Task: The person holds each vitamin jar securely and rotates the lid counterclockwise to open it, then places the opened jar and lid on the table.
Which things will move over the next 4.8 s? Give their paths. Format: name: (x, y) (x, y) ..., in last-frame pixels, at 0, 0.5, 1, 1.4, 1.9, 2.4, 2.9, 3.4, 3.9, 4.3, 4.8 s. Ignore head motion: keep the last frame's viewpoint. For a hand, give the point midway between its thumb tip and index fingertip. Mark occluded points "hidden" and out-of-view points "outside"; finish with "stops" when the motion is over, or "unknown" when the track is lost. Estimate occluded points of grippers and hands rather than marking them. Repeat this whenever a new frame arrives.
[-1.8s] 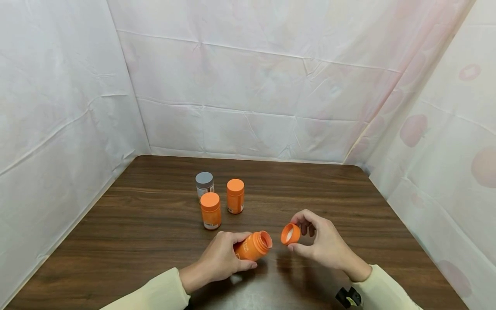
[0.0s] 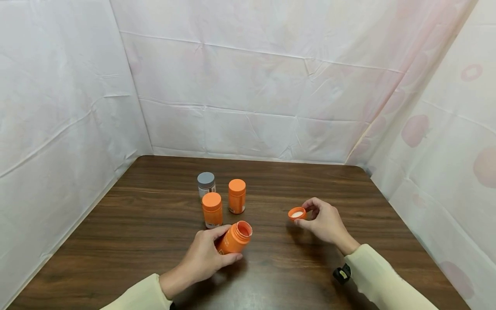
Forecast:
orange vitamin jar: (236, 238) (233, 238) (230, 236) (228, 236) (222, 232) (209, 222) (193, 212) (186, 207) (180, 203) (175, 200) (173, 199)
left hand: (239, 245) (237, 245) (234, 244) (233, 243) (225, 238) (211, 227) (195, 216) (187, 211) (180, 208) (176, 203) (172, 201)
right hand: (299, 218) (298, 216) (298, 217) (300, 220) (300, 219) (299, 214) (295, 212) (291, 216) (289, 222) (288, 226) (287, 230)

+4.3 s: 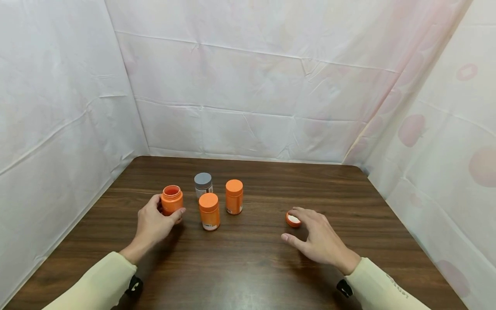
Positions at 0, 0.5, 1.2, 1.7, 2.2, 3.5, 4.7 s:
left hand: (172, 204) (169, 202) (165, 204) (163, 196) (165, 187) (200, 211) (209, 210)
right hand: (285, 226) (284, 230) (283, 232) (284, 231) (285, 230) (285, 236) (280, 251)

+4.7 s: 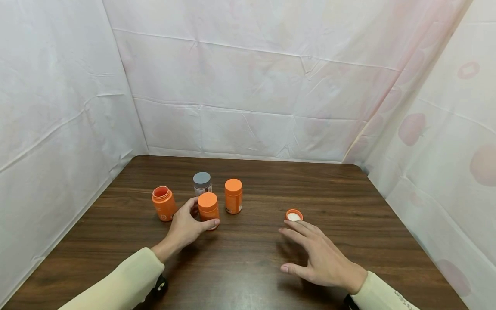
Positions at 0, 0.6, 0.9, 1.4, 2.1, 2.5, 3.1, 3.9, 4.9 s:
orange vitamin jar with orange lid: (208, 211) (208, 211) (208, 212) (211, 214) (220, 220) (224, 224) (231, 230) (239, 235) (249, 240)
left hand: (208, 209) (209, 212) (210, 213) (212, 215) (221, 221) (226, 227) (234, 235) (243, 241) (251, 246)
right hand: (279, 251) (280, 250) (281, 250) (280, 248) (281, 246) (279, 244) (278, 243) (277, 241) (274, 239)

